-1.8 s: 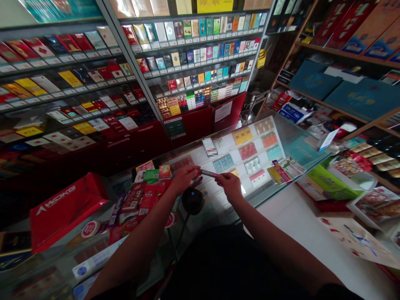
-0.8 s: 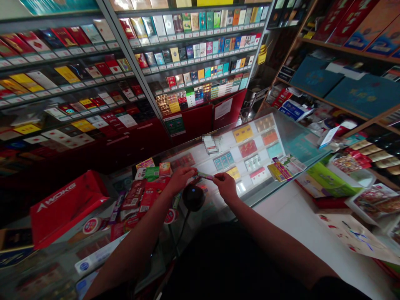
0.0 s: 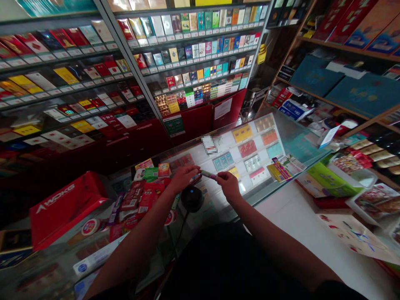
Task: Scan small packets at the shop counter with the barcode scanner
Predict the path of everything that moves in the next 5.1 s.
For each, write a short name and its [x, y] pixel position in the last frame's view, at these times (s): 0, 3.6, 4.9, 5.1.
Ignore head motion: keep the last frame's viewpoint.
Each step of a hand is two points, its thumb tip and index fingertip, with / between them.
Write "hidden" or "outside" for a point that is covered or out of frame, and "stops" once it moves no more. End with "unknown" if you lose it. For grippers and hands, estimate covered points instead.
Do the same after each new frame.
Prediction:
slim gray-green packet: [209, 175] [267, 178] stops
long white packet: hidden [179, 182] [205, 165] [209, 165]
left hand: [199, 170]/[201, 170] [176, 189]/[173, 191] [194, 167]/[192, 166] [198, 166]/[196, 164]
right hand: [214, 176]/[218, 175] [191, 177]/[189, 176] [217, 163]/[219, 162] [222, 165]/[224, 164]

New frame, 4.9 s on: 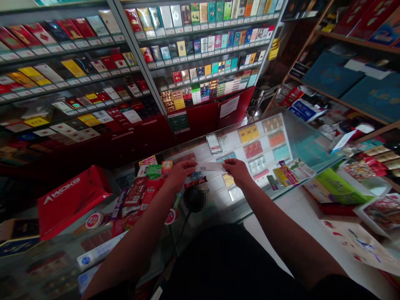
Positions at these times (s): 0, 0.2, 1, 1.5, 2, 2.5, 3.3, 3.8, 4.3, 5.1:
long white packet: [211, 167] [215, 167] [218, 173] [214, 176] [212, 178] [216, 177] [266, 181] stops
left hand: [198, 168]/[196, 166] [203, 167]/[201, 164] [206, 170]/[203, 167] [202, 173]/[200, 168] [200, 175]/[198, 169] [203, 174]/[202, 168] [199, 172]/[196, 170] [194, 174]/[192, 172] [186, 182]/[185, 181] [186, 187]/[186, 189]
right hand: [222, 165]/[224, 163] [227, 166]/[229, 165] [230, 176]/[233, 175] [227, 180]/[229, 178] [225, 182]/[226, 179] [228, 180]/[230, 178] [271, 186]/[277, 188] unknown

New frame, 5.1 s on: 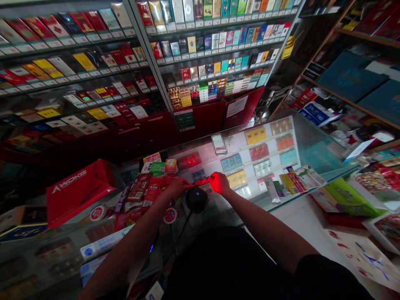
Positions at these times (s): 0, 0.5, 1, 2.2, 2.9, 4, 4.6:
long red stick packet: [201, 182] [201, 181] [200, 174] [208, 168] [215, 173] [214, 178] [232, 177]
left hand: [189, 187]/[189, 188] [190, 186]/[190, 186] [188, 181]/[189, 176] [196, 165]/[193, 166] [204, 170]/[201, 167] [204, 174]/[202, 169] [222, 170]/[220, 169]
right hand: [210, 178]/[211, 179] [211, 179]/[210, 181] [213, 174]/[213, 173] [222, 168]/[221, 167] [229, 176]/[230, 173] [228, 183]/[230, 180] [245, 182]/[247, 181]

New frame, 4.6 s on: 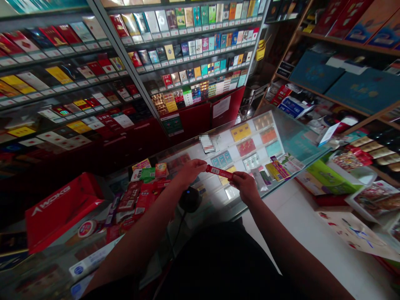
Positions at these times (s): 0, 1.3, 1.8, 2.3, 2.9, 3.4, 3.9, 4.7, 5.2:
long red stick packet: [220, 172] [252, 184] [259, 181] stops
short red packet: hidden hidden hidden [163, 185] [163, 185] [162, 183] [161, 176] [187, 168] [199, 172]
right hand: [232, 175]/[234, 174] [267, 188]/[265, 186] [270, 181]/[268, 180] unknown

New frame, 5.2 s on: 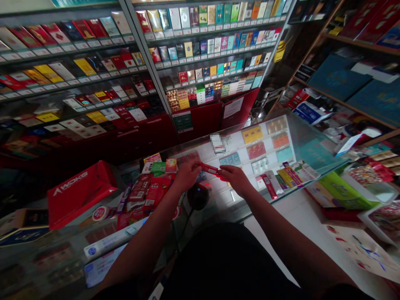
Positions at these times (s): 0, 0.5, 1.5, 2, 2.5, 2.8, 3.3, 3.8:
short red packet: [211, 170] [208, 174] [209, 175] [219, 173] [239, 180] [254, 186] [265, 189] [266, 188]
left hand: [200, 168]/[203, 166] [199, 169]/[201, 166] [198, 169]/[201, 166] [212, 170]/[214, 167] [235, 178]/[237, 173] [250, 184]/[252, 181] [258, 184]/[260, 181] [262, 184]/[262, 180]
right hand: [220, 171]/[218, 168] [217, 176]/[215, 174] [218, 177]/[217, 172] [229, 177]/[228, 173] [245, 183]/[244, 180] [257, 189]/[256, 187] [271, 194]/[269, 193] [276, 194]/[274, 194]

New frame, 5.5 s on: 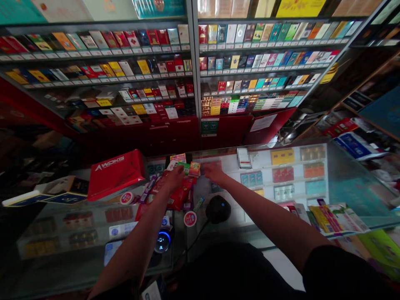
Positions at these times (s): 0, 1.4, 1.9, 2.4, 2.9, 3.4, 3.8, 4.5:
small orange and green box: [194, 169] [198, 167] [212, 167] [234, 173] [243, 180] [238, 184] [236, 185] [235, 186]
left hand: [184, 174]/[186, 168] [194, 171]/[197, 168] [207, 170]/[211, 165] [230, 177]/[233, 170] [240, 182]/[243, 176] [236, 179]/[237, 183] [233, 179]/[234, 185] [232, 180]/[232, 187]
right hand: [205, 176]/[200, 174] [202, 173]/[198, 170] [220, 174]/[216, 169] [245, 181]/[243, 173] [256, 190]/[255, 181] [248, 194]/[247, 184] [245, 196]/[244, 186] [243, 198]/[241, 188]

